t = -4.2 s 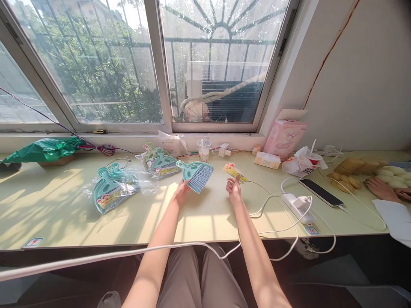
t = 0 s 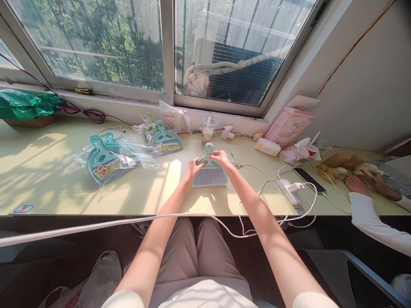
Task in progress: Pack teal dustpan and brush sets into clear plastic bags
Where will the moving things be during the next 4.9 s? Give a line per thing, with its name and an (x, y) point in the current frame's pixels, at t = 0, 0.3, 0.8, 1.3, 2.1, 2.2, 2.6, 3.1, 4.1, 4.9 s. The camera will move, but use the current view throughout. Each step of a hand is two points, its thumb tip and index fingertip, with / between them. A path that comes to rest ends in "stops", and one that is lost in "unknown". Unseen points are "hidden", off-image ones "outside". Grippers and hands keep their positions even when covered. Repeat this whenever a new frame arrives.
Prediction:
teal dustpan: (209, 170) (210, 171) (204, 159) (198, 154) (199, 156) (201, 155) (202, 157) (204, 157) (211, 159) (206, 164)
small teal brush: (209, 171) (210, 172) (205, 162) (200, 156) (200, 157) (202, 156) (202, 158) (205, 158) (212, 159) (206, 165)
colorful label card: (234, 159) (234, 159) (227, 165) (224, 179) (205, 160) (207, 159) (207, 162) (210, 161) (217, 161) (212, 166)
clear plastic bag: (144, 157) (144, 157) (144, 157) (144, 157) (144, 157) (144, 157) (144, 157) (144, 157) (179, 167) (167, 159)
left hand: (207, 163)/(208, 161) (208, 164)/(206, 161) (201, 160)/(197, 158) (196, 159)/(192, 154) (202, 159)/(194, 151) (203, 160)/(195, 151) unknown
right hand: (206, 157)/(208, 157) (208, 155)/(209, 159) (229, 171)/(228, 171) (224, 181)/(224, 176) (209, 158)/(209, 164) (209, 159)/(210, 164) (210, 161)/(211, 163) (209, 160)/(210, 161) (216, 163)/(218, 161) (213, 164)/(214, 162)

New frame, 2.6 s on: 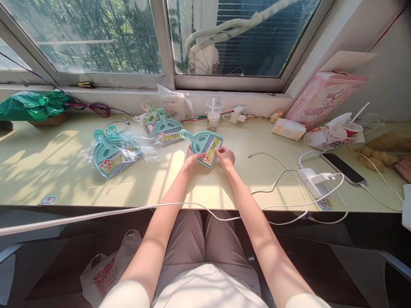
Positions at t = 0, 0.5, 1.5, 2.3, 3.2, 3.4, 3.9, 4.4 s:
teal dustpan: (205, 145) (208, 146) (216, 147) (210, 153) (208, 142) (209, 142) (208, 140) (213, 137)
small teal brush: (206, 146) (209, 146) (217, 147) (211, 154) (209, 142) (210, 142) (209, 141) (214, 138)
colorful label card: (210, 151) (213, 150) (222, 149) (217, 155) (214, 147) (214, 147) (214, 147) (218, 143)
clear plastic bag: (149, 150) (149, 150) (183, 157) (170, 149) (180, 150) (199, 151) (205, 147) (209, 148)
right hand: (215, 150)/(217, 152) (213, 148)/(215, 149) (222, 151)/(224, 148) (218, 153)/(220, 150) (214, 147)/(218, 146) (215, 147)/(218, 146) (215, 147)/(218, 145) (217, 146)/(219, 143)

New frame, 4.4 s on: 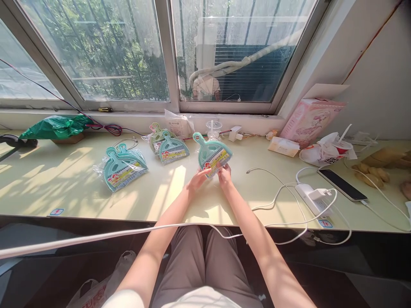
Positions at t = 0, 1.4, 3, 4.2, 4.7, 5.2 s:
teal dustpan: (212, 154) (205, 163) (215, 166) (110, 190) stops
small teal brush: (213, 155) (205, 163) (215, 167) (111, 192) stops
colorful label card: (216, 159) (206, 166) (214, 169) (118, 192) stops
clear plastic bag: (209, 164) (204, 165) (214, 164) (110, 190) stops
teal dustpan: (172, 149) (172, 149) (172, 149) (172, 149) (170, 155) (211, 148)
small teal brush: (173, 151) (173, 151) (173, 151) (173, 151) (171, 157) (211, 150)
colorful label card: (173, 155) (173, 155) (173, 155) (173, 155) (173, 163) (212, 158)
clear plastic bag: (173, 151) (173, 151) (173, 151) (173, 151) (170, 156) (212, 151)

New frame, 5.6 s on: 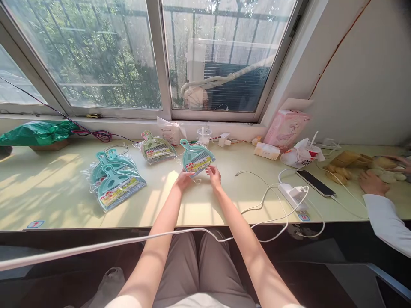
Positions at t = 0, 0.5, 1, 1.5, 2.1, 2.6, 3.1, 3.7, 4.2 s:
teal dustpan: (196, 157) (199, 163) (207, 159) (192, 160) (208, 163) (206, 164) (204, 165) (189, 172) (186, 168)
small teal brush: (197, 159) (200, 165) (207, 160) (193, 161) (206, 168) (205, 169) (209, 174) (216, 178) (213, 183)
colorful label card: (199, 164) (202, 172) (208, 169) (242, 167) (239, 174) stops
clear plastic bag: (197, 160) (197, 162) (162, 167) (146, 157) stops
left hand: (195, 173)/(195, 162) (185, 162)/(190, 163) (180, 160)/(187, 160) (185, 162)/(186, 161) (203, 170)/(202, 166) (199, 167)/(201, 166) (193, 161)/(197, 166) (176, 168)/(175, 167) (172, 169)/(173, 164)
right hand: (208, 167)/(208, 167) (206, 170)/(209, 169) (211, 168)/(213, 167) (241, 163)/(228, 167) (208, 167)/(210, 164) (212, 165)/(211, 166) (211, 166)/(212, 169) (219, 168)/(220, 170) (220, 174)/(219, 174)

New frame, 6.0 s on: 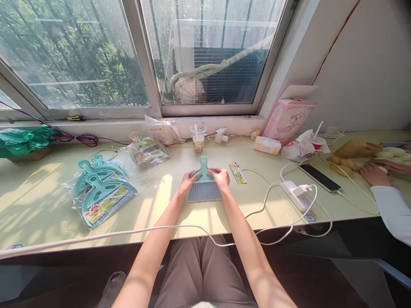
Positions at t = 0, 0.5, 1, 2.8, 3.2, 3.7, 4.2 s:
teal dustpan: (204, 184) (206, 185) (201, 172) hidden (200, 172) stops
small teal brush: (204, 185) (206, 186) (201, 173) hidden (200, 176) stops
colorful label card: (238, 173) (238, 173) (224, 169) (207, 171) (209, 171) (200, 177) (202, 180)
left hand: (201, 172)/(203, 174) (201, 175)/(202, 178) (193, 173)/(193, 166) unknown

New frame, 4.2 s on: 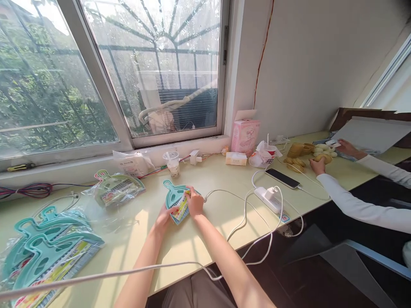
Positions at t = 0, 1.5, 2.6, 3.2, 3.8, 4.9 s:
teal dustpan: (178, 200) (172, 195) (179, 191) (179, 193) (178, 202) (177, 192)
small teal brush: (179, 203) (173, 196) (180, 192) (180, 194) (179, 203) (178, 194)
colorful label card: (181, 208) (174, 202) (183, 196) (184, 199) (183, 205) (181, 200)
clear plastic bag: (101, 207) (101, 207) (131, 215) (142, 206) (142, 203) (166, 189)
left hand: (181, 205)/(177, 195) (172, 203)/(165, 193) (151, 207)/(153, 203) (156, 207)/(158, 201) (145, 203)/(150, 201) (160, 192)/(157, 190)
right hand: (185, 192)/(184, 187) (181, 196)/(183, 193) (185, 196)/(189, 193) (184, 199)/(188, 196) (186, 206)/(187, 202) (183, 198)/(188, 195)

